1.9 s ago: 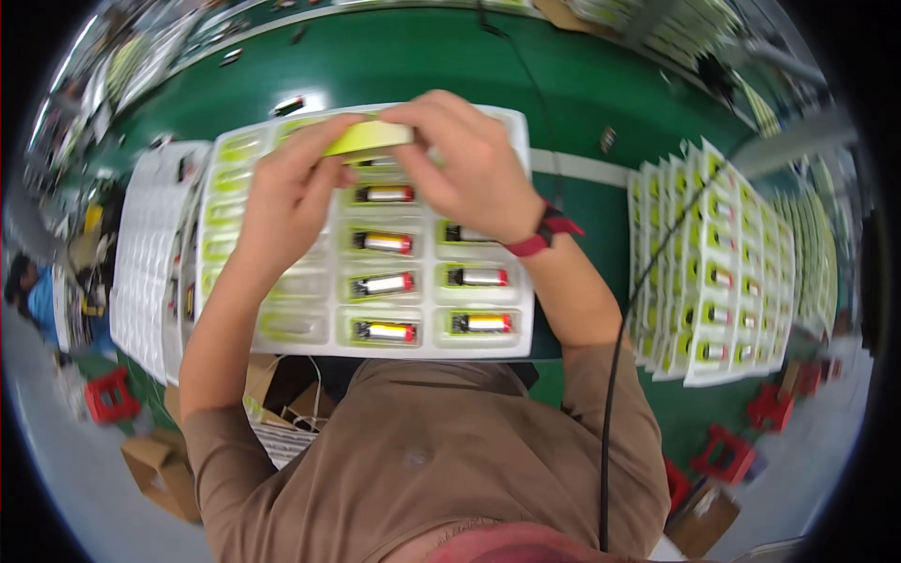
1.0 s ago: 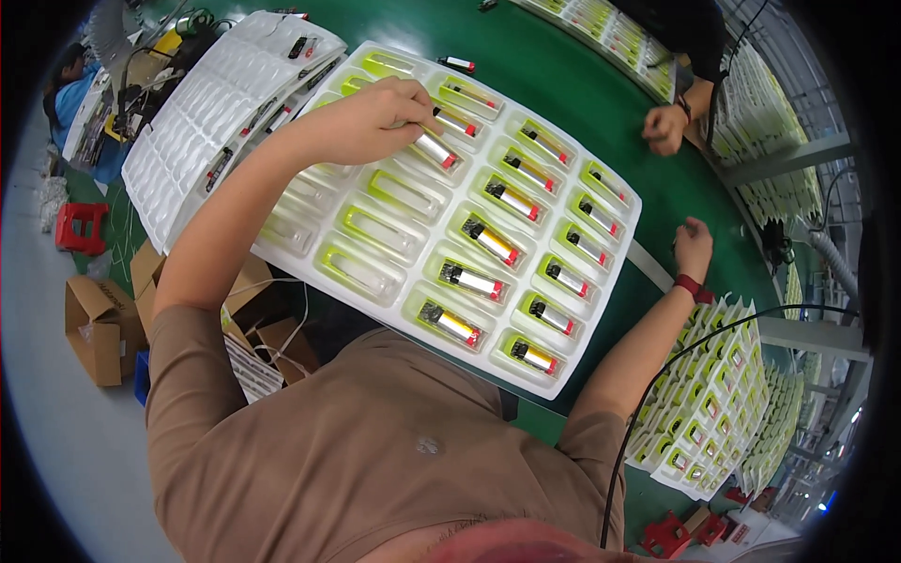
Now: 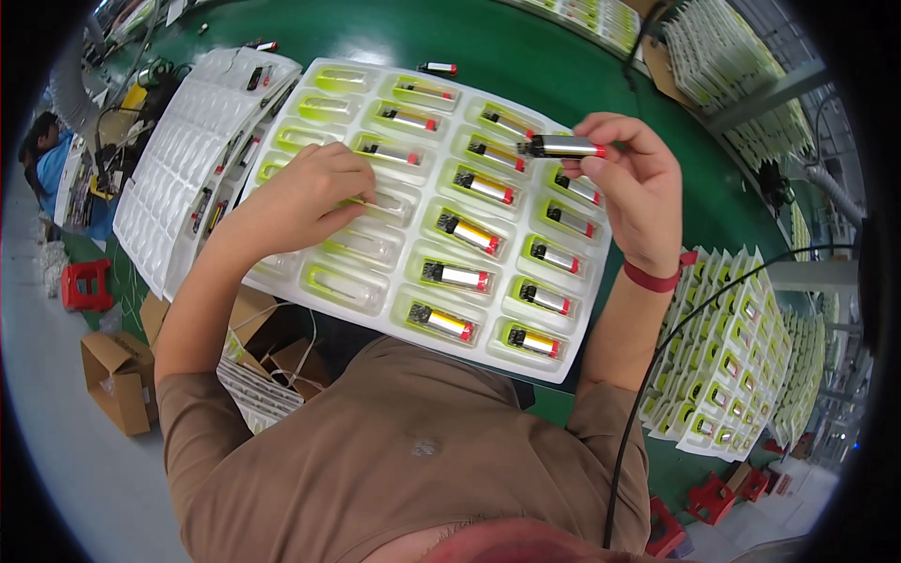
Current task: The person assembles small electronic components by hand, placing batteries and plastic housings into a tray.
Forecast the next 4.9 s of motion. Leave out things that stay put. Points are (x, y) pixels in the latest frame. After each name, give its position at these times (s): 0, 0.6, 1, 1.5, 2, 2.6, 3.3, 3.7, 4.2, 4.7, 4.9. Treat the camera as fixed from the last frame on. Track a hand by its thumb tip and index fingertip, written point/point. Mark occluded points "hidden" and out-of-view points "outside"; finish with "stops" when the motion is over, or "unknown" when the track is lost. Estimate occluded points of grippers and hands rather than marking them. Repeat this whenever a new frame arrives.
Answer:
lime translucent plastic housing: (374, 201) (494, 145) (501, 143) (498, 140) (483, 138) (398, 163) (393, 203) (386, 209) stops
lime translucent plastic housing: (356, 245) (356, 245) (356, 245) (356, 245) (356, 245) (356, 245) (356, 245) (347, 225) (449, 157) (466, 167) (468, 166)
silver battery module with red cap: (563, 146) (514, 149) (509, 142) (504, 140) hidden hidden (397, 204) (389, 210) stops
silver battery module with red cap: (438, 68) (438, 68) (438, 68) (438, 68) (438, 68) (438, 68) (532, 96) (539, 89) (499, 171) (471, 167) (473, 165)
left hand: (350, 209)/(363, 197) (462, 112)/(503, 123) (473, 112)/(518, 124) (480, 122)/(514, 121) (464, 148)/(496, 113) (358, 177)/(396, 144) (348, 221)/(356, 204) (336, 242)/(340, 221) (426, 125)/(452, 128) (445, 131)/(483, 146) (445, 133)/(485, 147)
right hand: (593, 160)/(596, 135) (551, 170)/(553, 146) (547, 165)/(547, 145) (545, 166)/(535, 146) (526, 163)/(529, 132) (520, 186)/(520, 146) (540, 104)/(536, 92) (561, 110)/(559, 88) (528, 189)/(527, 162) (510, 182)/(498, 158) (509, 185)/(500, 157)

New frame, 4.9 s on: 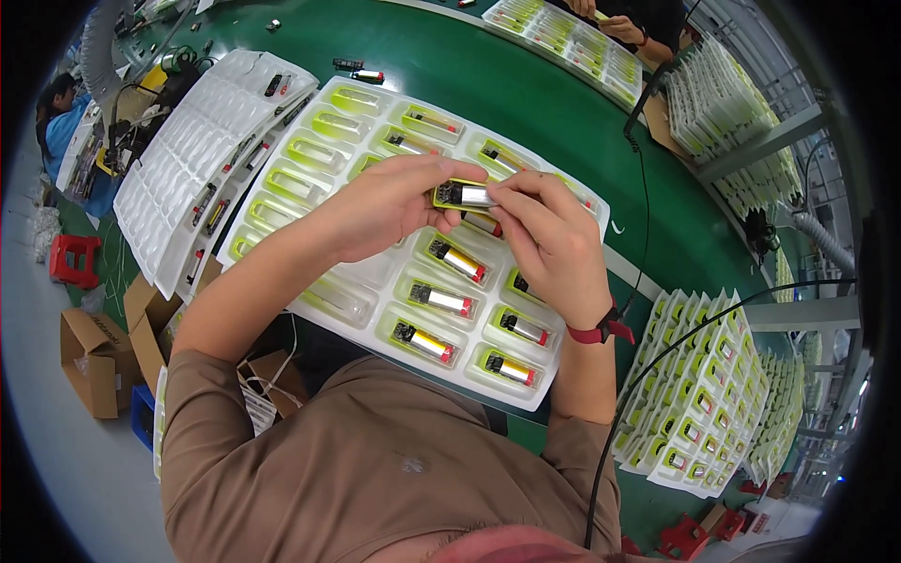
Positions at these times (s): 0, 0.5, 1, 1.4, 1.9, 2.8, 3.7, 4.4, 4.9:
lime translucent plastic housing: (466, 196) (472, 190) (468, 187) (472, 194) (409, 227) (359, 263) stops
lime translucent plastic housing: (336, 300) (336, 300) (336, 300) (336, 300) (336, 300) (337, 299) (456, 182) (474, 185) (483, 184)
silver battery module with red cap: (470, 196) (479, 190) hidden hidden hidden (362, 264) stops
silver battery module with red cap: (367, 76) (367, 76) (367, 76) (367, 76) (367, 76) (463, 88) (513, 205) (485, 187) (494, 186)
left hand: (449, 163)/(483, 180) (459, 200)/(485, 177) (442, 199)/(468, 174) (439, 203)/(476, 171) (364, 224)/(401, 194) (329, 321)/(330, 305) (437, 160)/(468, 161) (462, 168)/(499, 164) (471, 199)/(500, 172)
right hand: (502, 217)/(496, 190) (500, 207)/(503, 173) (499, 215)/(499, 176) (510, 220)/(501, 182) (481, 205)/(482, 180) (461, 91)/(458, 88) (527, 232)/(529, 212) (513, 217)/(505, 190) (517, 204)/(529, 162)

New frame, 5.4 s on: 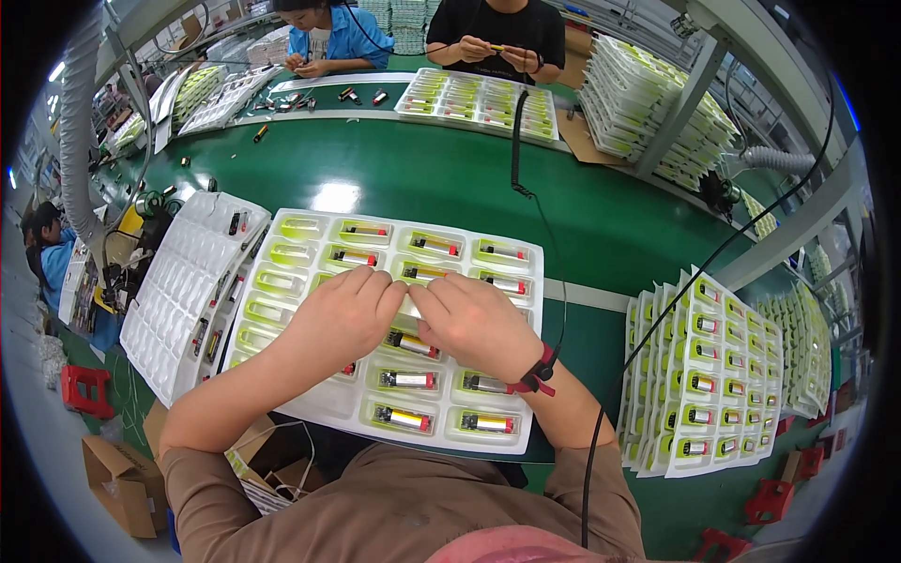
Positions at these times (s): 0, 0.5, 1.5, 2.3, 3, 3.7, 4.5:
lime translucent plastic housing: (408, 291) (409, 288) (400, 325) (322, 400) stops
left hand: (378, 313)/(392, 290) (377, 299)/(401, 270) (365, 352)/(391, 304) (310, 393)/(312, 383) (324, 391)/(324, 340) (319, 386)/(320, 335) (393, 473)/(403, 466)
right hand: (430, 322)/(419, 292) (439, 310)/(424, 277) (435, 355)/(417, 319) (539, 222)/(533, 220) (520, 242)/(532, 229) (512, 250)/(530, 229) (537, 244)/(542, 253)

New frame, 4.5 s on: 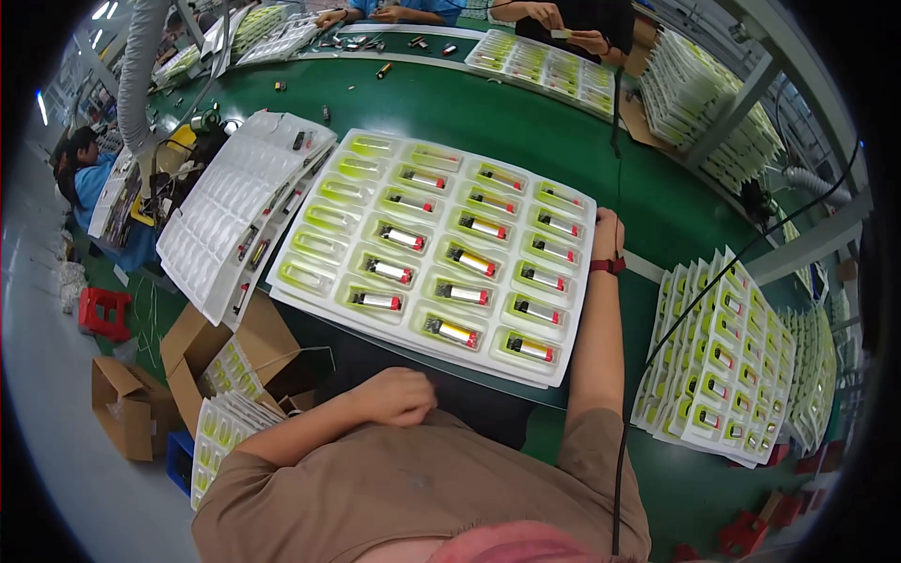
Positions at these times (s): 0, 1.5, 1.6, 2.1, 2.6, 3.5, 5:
white compartment tray: (439, 242) (439, 248) (431, 248) (456, 265) (437, 254) stops
lime translucent plastic housing: (369, 145) (369, 145) (369, 145) (369, 145) (366, 148) (360, 157) (441, 156)
silver battery module with red cap: (325, 113) (325, 113) (325, 113) (325, 113) (325, 113) (407, 81) (443, 146)
left hand: (421, 403)/(432, 398) (243, 275)/(254, 285) (260, 238)/(268, 240) (350, 172)/(368, 152) (369, 160)/(373, 153) (338, 163)/(366, 153) (414, 158)/(445, 154)
right hand: (589, 208)/(591, 218) (604, 199)/(584, 209) (607, 195)/(588, 208) (639, 207)/(614, 206) (446, 98)/(432, 90) (420, 98)/(413, 92) (473, 167)/(474, 158)

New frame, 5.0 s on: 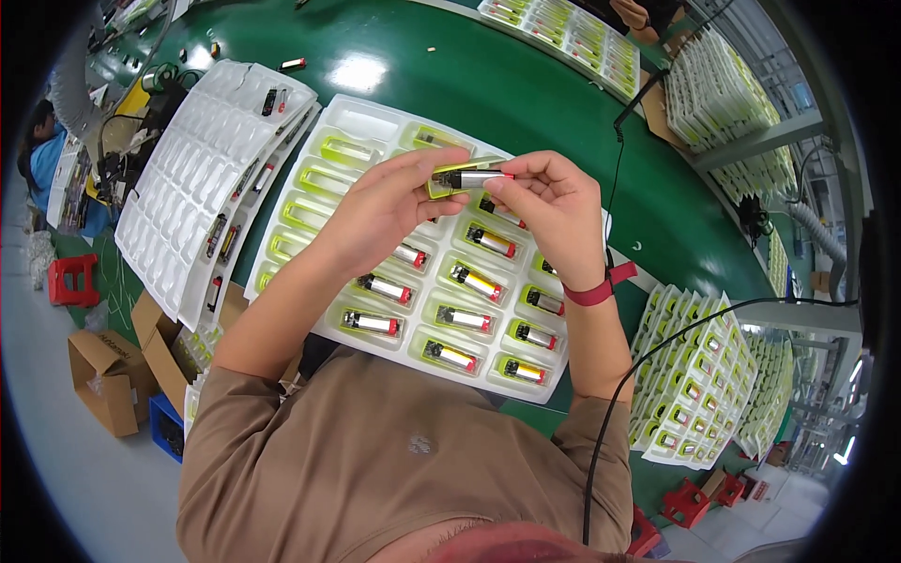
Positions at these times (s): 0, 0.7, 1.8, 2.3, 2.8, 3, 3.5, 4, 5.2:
lime translucent plastic housing: (465, 176) (455, 177) (412, 137) (362, 119) stops
lime translucent plastic housing: (346, 149) (346, 149) hidden (355, 152) (316, 165) (319, 167) (379, 177) (389, 182) (410, 193)
silver battery module with red cap: (474, 179) (459, 176) (415, 138) (365, 120) stops
silver and yellow battery module with red cap: (293, 63) (293, 63) (293, 63) (293, 63) (331, 71) (320, 66) (227, 189) (320, 193) hidden
left hand: (424, 161)/(460, 153) (447, 186)/(463, 162) (375, 155)/(395, 128) (339, 156)/(340, 145) (280, 162)/(316, 146) (287, 172)/(321, 149) (342, 164)/(386, 153) (382, 189)/(403, 162) (373, 201)/(407, 173)
right hand: (497, 182)/(497, 167) (480, 182)/(492, 167) (435, 148)/(432, 135) (385, 114)/(390, 109) (356, 80)/(352, 73) (360, 68)/(354, 66) (421, 182)/(409, 167) (434, 195)/(414, 179) (445, 211)/(435, 185)

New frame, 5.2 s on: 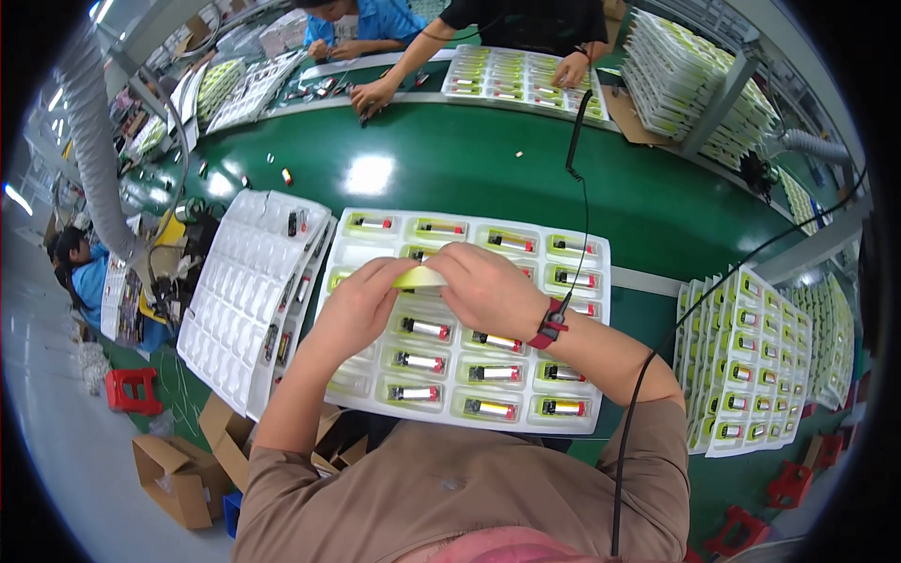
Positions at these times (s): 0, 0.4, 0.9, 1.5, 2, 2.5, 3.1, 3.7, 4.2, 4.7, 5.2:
lime translucent plastic housing: (418, 277) (412, 249) (409, 249) (427, 237) (425, 243) (395, 240) (371, 253) stops
lime translucent plastic housing: (339, 283) (339, 283) (339, 283) (339, 283) (339, 283) (339, 283) (339, 283) (342, 283) (340, 269) (395, 276) (400, 282)
silver and yellow battery module with red cap: hidden hidden hidden (426, 239) (423, 242) (394, 248) (372, 253) stops
silver and yellow battery module with red cap: (287, 176) (287, 176) (287, 176) (287, 176) (287, 176) (287, 176) (287, 176) (292, 176) (324, 254) (361, 286) (352, 295)
left hand: (391, 291)/(412, 262) (393, 257)/(399, 223) (388, 248)/(390, 215) (406, 241)/(419, 187) (417, 251)/(428, 195) (375, 251)/(380, 228) (355, 248)/(359, 244) (351, 306)/(356, 295) (341, 277)/(345, 261) (377, 262)/(409, 253) (387, 263)/(424, 257)
right hand: (451, 285)/(435, 266) (438, 268)/(431, 247) (424, 265)/(418, 241) (421, 237)/(415, 219) (421, 243)/(413, 226) (411, 249)/(404, 236) (345, 174)/(336, 165) (343, 166)/(338, 164) (428, 253)/(415, 232) (455, 275)/(435, 259) (457, 283)/(442, 270)

